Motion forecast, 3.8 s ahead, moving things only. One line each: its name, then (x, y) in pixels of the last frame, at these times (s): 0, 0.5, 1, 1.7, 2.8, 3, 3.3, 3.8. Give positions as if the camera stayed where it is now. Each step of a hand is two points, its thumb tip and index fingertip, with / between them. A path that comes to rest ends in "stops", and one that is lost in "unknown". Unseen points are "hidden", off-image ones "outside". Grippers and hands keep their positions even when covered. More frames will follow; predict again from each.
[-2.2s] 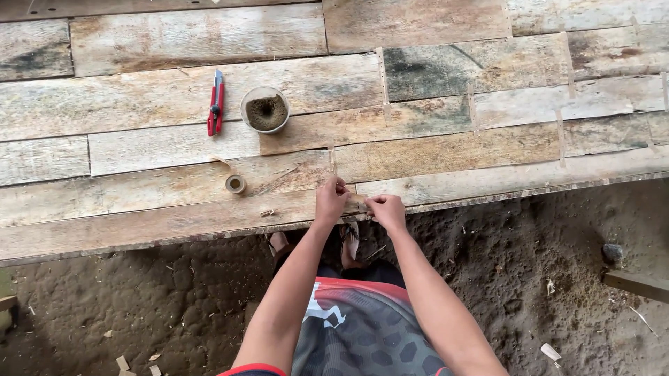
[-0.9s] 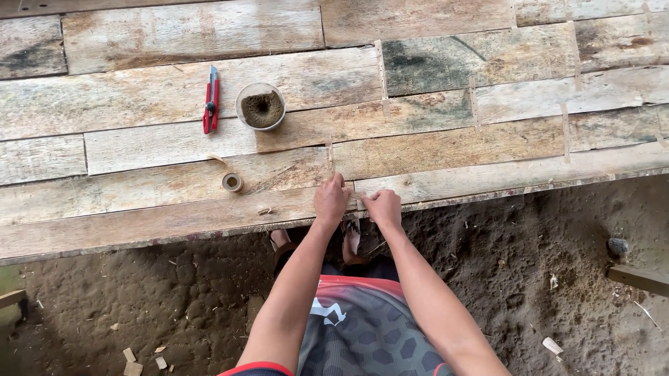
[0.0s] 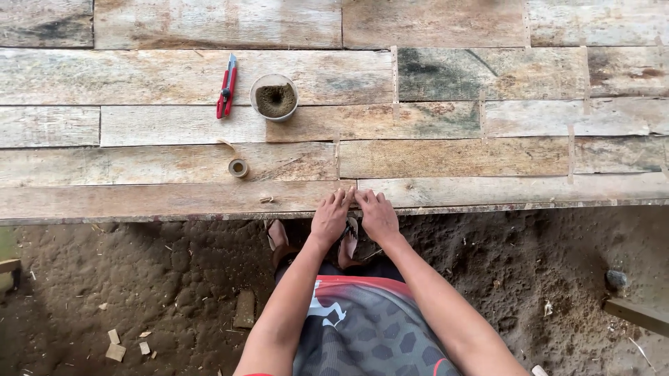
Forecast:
left hand: (340, 214)/(353, 190) (341, 213)/(350, 187) (340, 214)/(351, 188) (340, 219)/(355, 195) (342, 221)/(353, 193) (346, 219)/(354, 193) (359, 222)/(354, 193) (353, 212)/(355, 192)
right hand: (371, 211)/(354, 195) (378, 216)/(362, 199) (375, 212)/(356, 193) (373, 215)/(358, 195) (359, 210)/(355, 193) (360, 213)/(355, 194) (360, 211)/(356, 193) (357, 206)/(356, 194)

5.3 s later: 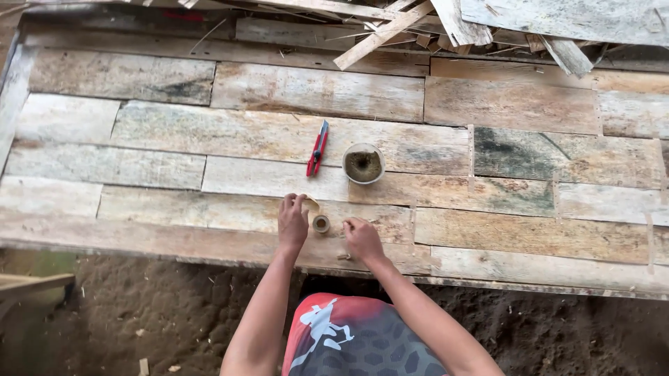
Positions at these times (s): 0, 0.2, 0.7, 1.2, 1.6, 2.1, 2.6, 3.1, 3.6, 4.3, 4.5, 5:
roll of brown paper tape: (321, 223) (319, 222) (323, 212) (343, 201) (342, 201) (347, 202) (348, 203) (350, 200) (343, 201) (342, 202) (339, 201) (332, 201)
left hand: (306, 212)/(305, 198) (300, 207)/(304, 196) (302, 195)/(303, 192) (313, 186)/(317, 177) (323, 199)/(328, 181) (328, 200)/(336, 182) (326, 198)/(332, 178) (320, 194)/(324, 171) (327, 204)/(337, 183) (326, 204)/(338, 185) (325, 204)/(336, 185) (324, 199)/(332, 178)
right hand: (344, 223)/(343, 225) (304, 227)/(328, 208) (310, 216)/(322, 210) (332, 198)/(333, 200) (328, 196)/(328, 197) (335, 200)/(335, 199) (335, 202)/(336, 203) (335, 199)/(337, 199) (328, 201)/(331, 201) (327, 204)/(330, 201) (326, 204)/(328, 202) (320, 200)/(322, 199)

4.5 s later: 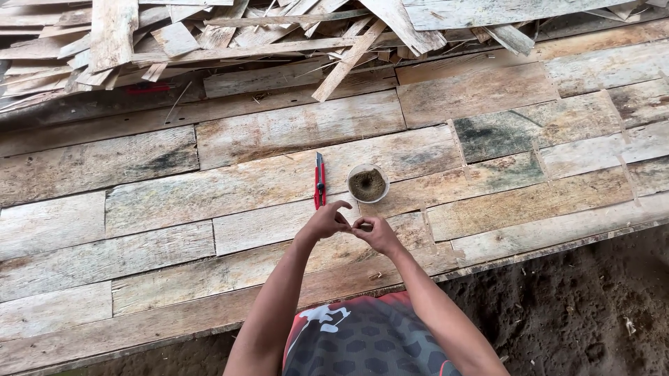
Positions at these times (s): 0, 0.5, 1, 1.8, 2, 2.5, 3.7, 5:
roll of brown paper tape: (364, 226) (358, 228) (348, 232) (359, 246) stops
left hand: (349, 232)/(352, 210) (346, 227)/(347, 205) (327, 202)/(326, 191) (323, 197)/(327, 188) (318, 198)/(321, 188) (327, 194)/(326, 188) (350, 220)/(349, 198) (382, 215)/(382, 182)
right hand: (352, 232)/(353, 229) (346, 230)/(348, 228) (338, 231)/(344, 229) (342, 225)/(342, 222) (345, 225)/(346, 222) (349, 218)/(351, 213) (352, 215)/(352, 211) (380, 186)/(381, 188)

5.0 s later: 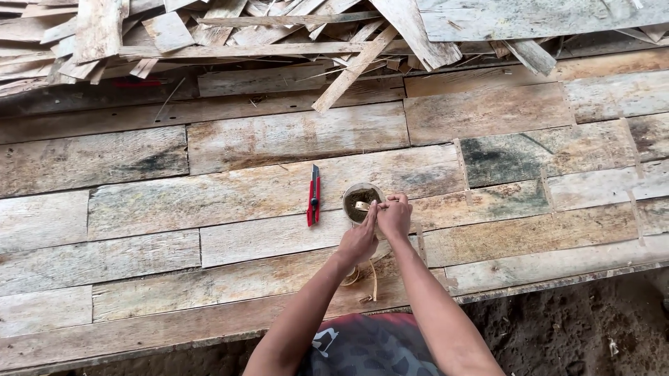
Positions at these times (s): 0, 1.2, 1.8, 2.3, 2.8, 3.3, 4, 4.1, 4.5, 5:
long strip of brown tape: (364, 206) (360, 207) (362, 207) (363, 207) (375, 210) (401, 213) (438, 242) (446, 246) (448, 260) (457, 268)
left hand: (374, 242)/(377, 206) (366, 235)/(367, 197) (367, 235)/(366, 196) (365, 233)/(368, 196) (364, 234)/(363, 195) (364, 234)/(367, 197) (414, 235)/(414, 232) (422, 239)/(421, 235) (429, 265)/(426, 262) (448, 289)/(445, 285)
right hand: (375, 206)/(376, 208) (372, 210)/(375, 210) (373, 217)/(379, 216) (372, 210)/(379, 211) (380, 215)/(384, 213) (414, 222)/(420, 219) (458, 255)/(461, 251) (466, 256)/(467, 254) (467, 259)/(467, 259) (472, 258)/(468, 254)

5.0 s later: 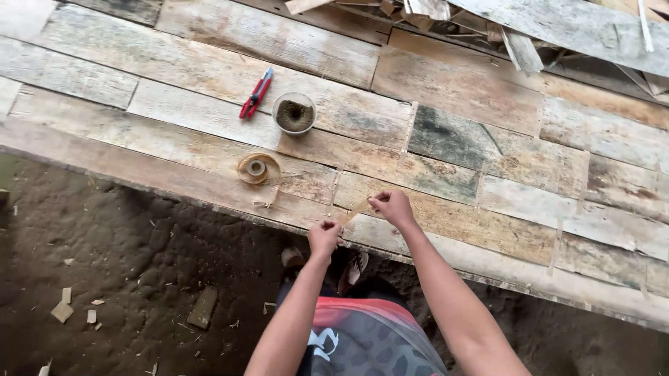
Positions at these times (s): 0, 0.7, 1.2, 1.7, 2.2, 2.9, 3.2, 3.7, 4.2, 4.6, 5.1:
long strip of brown tape: (355, 211) (345, 221) (345, 219) (346, 220) (347, 219) (348, 214) (345, 216) (342, 214) (337, 215) stops
left hand: (340, 228)/(340, 226) (339, 242)/(341, 239) (339, 241)/(342, 239) (339, 242)/(341, 241) (328, 224)/(338, 210) (331, 216)/(354, 205) (333, 221)/(350, 211) (333, 225)/(347, 217) (323, 228)/(343, 219) stops
right hand: (370, 203)/(370, 200) (352, 204)/(355, 202) (351, 204)/(356, 202) (353, 205)/(359, 196) (360, 205)/(352, 198) (359, 235)/(347, 215) (361, 237)/(346, 224) (360, 220)/(347, 198) (357, 236)/(345, 212) (351, 254)/(339, 236) (354, 253)/(341, 234)

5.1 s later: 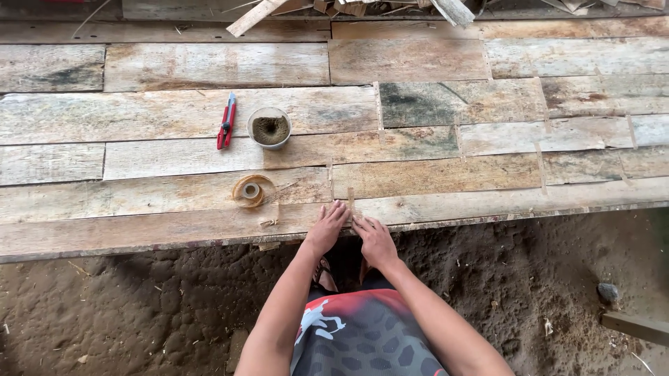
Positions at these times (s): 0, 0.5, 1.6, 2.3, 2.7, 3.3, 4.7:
roll of brown paper tape: (251, 191) (251, 191) (251, 191) (251, 191) (251, 191) (256, 190) (217, 148)
long strip of brown tape: (351, 206) (351, 207) (344, 207) (336, 194) stops
left hand: (333, 230)/(350, 212) (332, 229)/(349, 213) (329, 229)/(344, 210) (326, 219)/(334, 196) (326, 213)/(338, 201) (252, 186)/(251, 178) (214, 155)/(208, 134)
right hand: (371, 237)/(353, 225) (368, 242)/(351, 228) (353, 216)/(346, 194) (349, 196)/(338, 179) (349, 187)/(342, 182) (301, 189)/(296, 192) (220, 147)/(226, 150)

